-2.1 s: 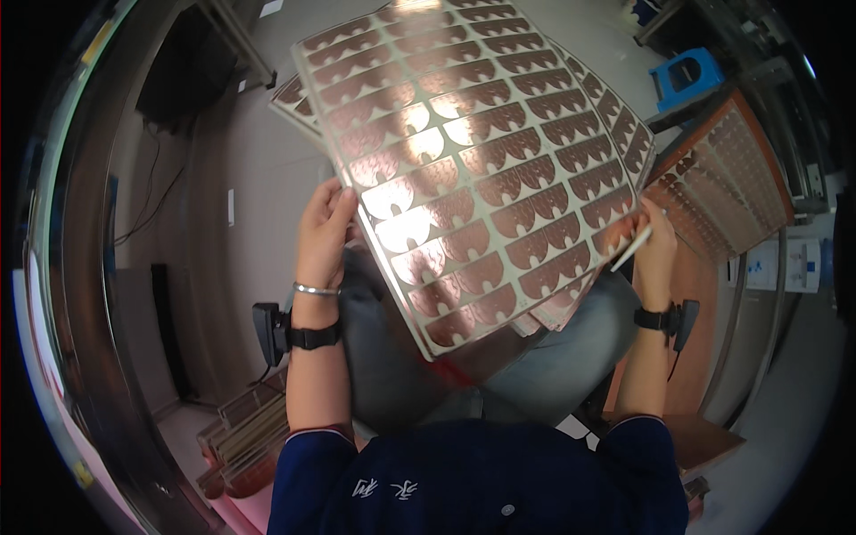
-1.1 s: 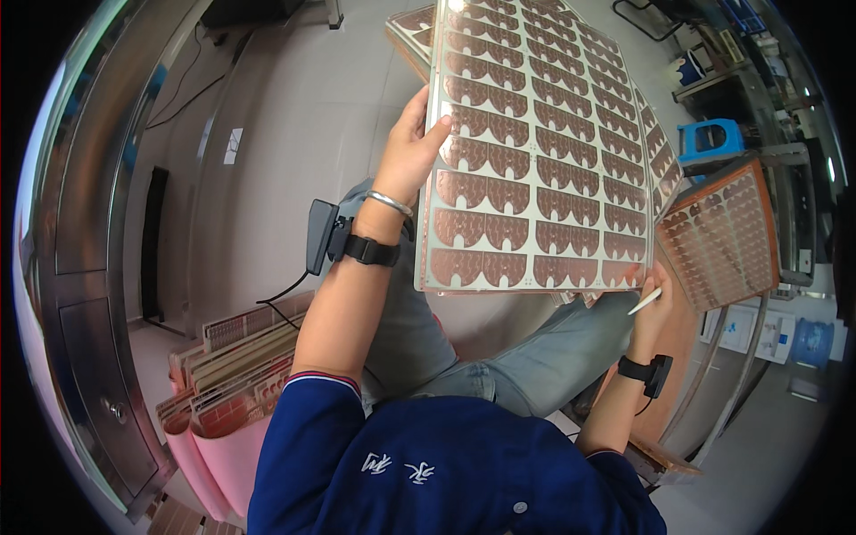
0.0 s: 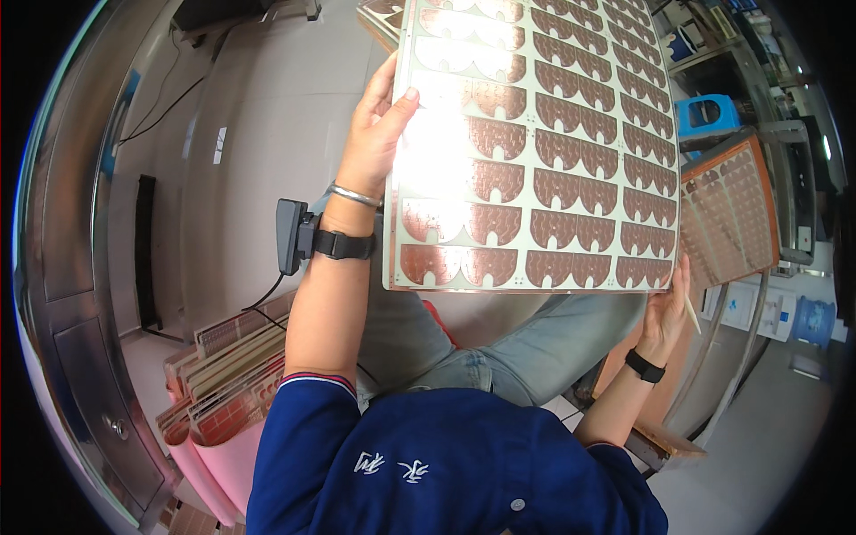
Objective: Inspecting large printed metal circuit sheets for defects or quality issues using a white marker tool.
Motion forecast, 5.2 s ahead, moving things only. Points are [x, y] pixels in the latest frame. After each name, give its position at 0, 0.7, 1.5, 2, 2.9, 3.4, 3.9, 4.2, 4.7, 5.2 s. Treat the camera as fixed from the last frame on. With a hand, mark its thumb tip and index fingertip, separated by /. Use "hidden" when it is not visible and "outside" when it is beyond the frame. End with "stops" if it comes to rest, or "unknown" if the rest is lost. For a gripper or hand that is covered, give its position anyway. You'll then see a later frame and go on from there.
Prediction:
large copper-patterned circuit sheet: [568, 114] [582, 122] [620, 157] [626, 109] [664, 216] [664, 218] [656, 209] [654, 200] [598, 165] [577, 150]
white marker pen: [691, 312] [702, 346] [722, 339] [670, 321] hidden hidden hidden hidden hidden [692, 334]
left hand: [419, 92]/[408, 52] [388, 91]/[382, 57] [393, 94]/[399, 60] [496, 270]/[488, 207] [473, 353]/[490, 315] [482, 330]/[496, 298] [480, 315]/[487, 277] [465, 296]/[478, 261] [447, 284]/[459, 254] [361, 246]/[373, 207]
right hand: [679, 271]/[682, 255] [703, 294]/[702, 275] [714, 299]/[691, 265] [680, 270]/[674, 243] [666, 249]/[652, 216] [663, 247]/[650, 214] [662, 244]/[649, 213] [665, 247]/[653, 216] [672, 270]/[663, 237] [699, 293]/[695, 262]

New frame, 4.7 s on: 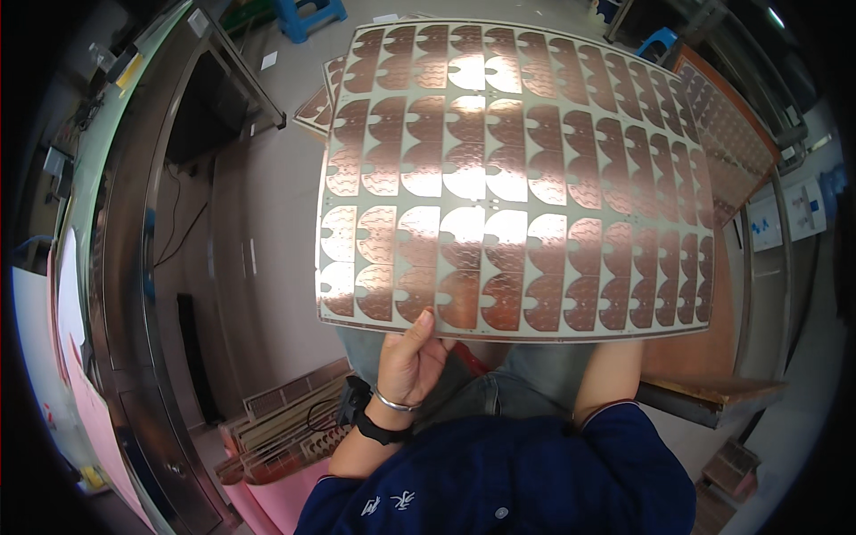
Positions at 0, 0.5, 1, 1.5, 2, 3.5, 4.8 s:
large copper-patterned circuit sheet: [522, 158] [495, 155] [530, 147] [499, 166] [462, 126] [487, 162] [565, 164]
white marker pen: hidden [700, 269] [703, 258] [692, 267] [626, 274] [691, 242] hidden
left hand: [425, 314]/[432, 285] [356, 305]/[357, 272] [330, 307]/[338, 278] [317, 304]/[326, 286] [431, 268]/[428, 234] [345, 296]/[344, 266] [428, 303]/[424, 253]
right hand: [648, 217]/[628, 188] [690, 225]/[675, 195] [680, 202]/[668, 176] [660, 228]/[642, 214] [603, 230]/[583, 211] [655, 204]/[635, 186] [732, 236]/[721, 217]

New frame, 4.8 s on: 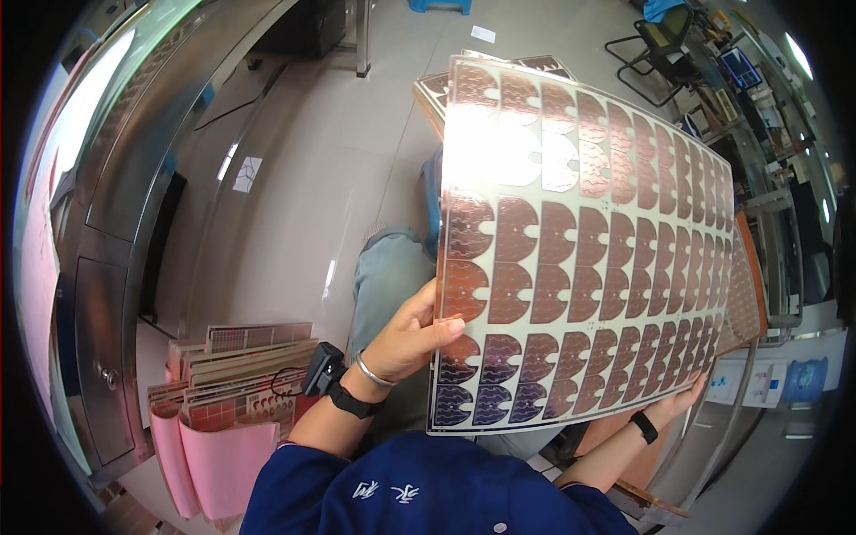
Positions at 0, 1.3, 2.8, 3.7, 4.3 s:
large copper-patterned circuit sheet: [609, 251] [586, 256] [592, 234] [621, 251] [611, 253]
left hand: [461, 319]/[468, 270] [448, 312]/[446, 258] [363, 265]/[344, 230] [346, 255]/[350, 238] [336, 246]/[336, 232]
right hand: [703, 372]/[701, 353] [702, 373]/[701, 353] [704, 370]/[703, 352] [710, 374]/[714, 341] [710, 375]/[713, 342]

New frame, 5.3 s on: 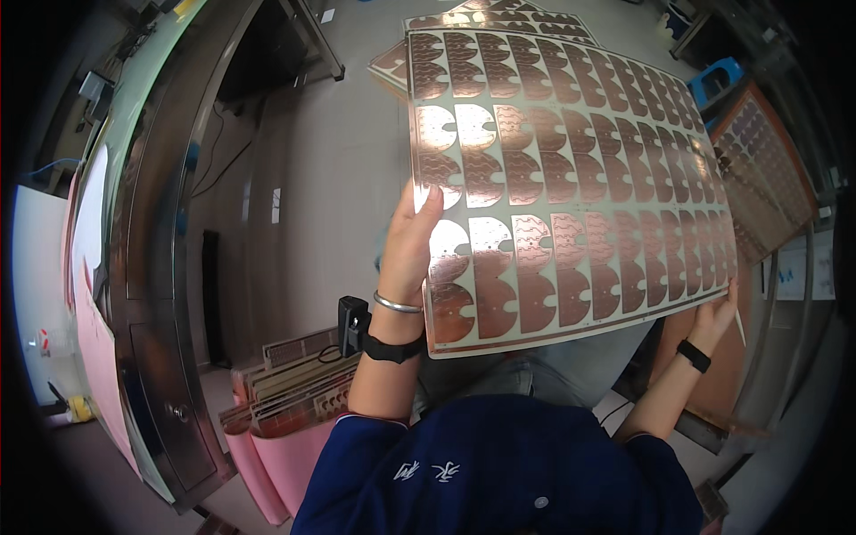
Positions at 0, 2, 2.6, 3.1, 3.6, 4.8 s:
large copper-patterned circuit sheet: [584, 181] [546, 131] [564, 126] [571, 118] [579, 109] [618, 117]
white marker pen: [740, 325] [702, 283] [734, 303] [728, 305] [728, 290] [730, 270]
left hand: [437, 188]/[443, 163] [388, 211]/[424, 178] [448, 214]/[447, 181] [441, 224]/[438, 190] [443, 257]/[439, 212] [331, 247]/[370, 204]
right hand: [733, 278]/[730, 265] [685, 226]/[675, 208] [725, 245]/[718, 222] [715, 253]/[713, 230] [708, 245]/[695, 230] [720, 218]/[714, 204]

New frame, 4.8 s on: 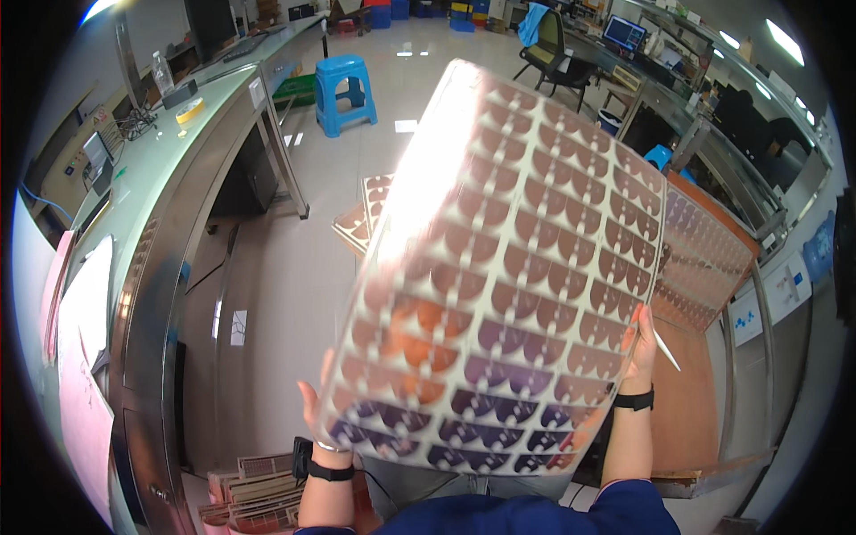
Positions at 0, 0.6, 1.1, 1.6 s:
large copper-patterned circuit sheet: [535, 261] [516, 287] [522, 295] [511, 300]
white marker pen: [665, 349] [689, 372] [688, 382] [690, 383]
left hand: [308, 381]/[337, 348] [405, 387]/[397, 354] [418, 390]/[409, 353] [406, 383]/[395, 349]
right hand: [646, 311]/[639, 301] [682, 326]/[672, 313] [678, 338]/[670, 326] [679, 339]/[673, 337]

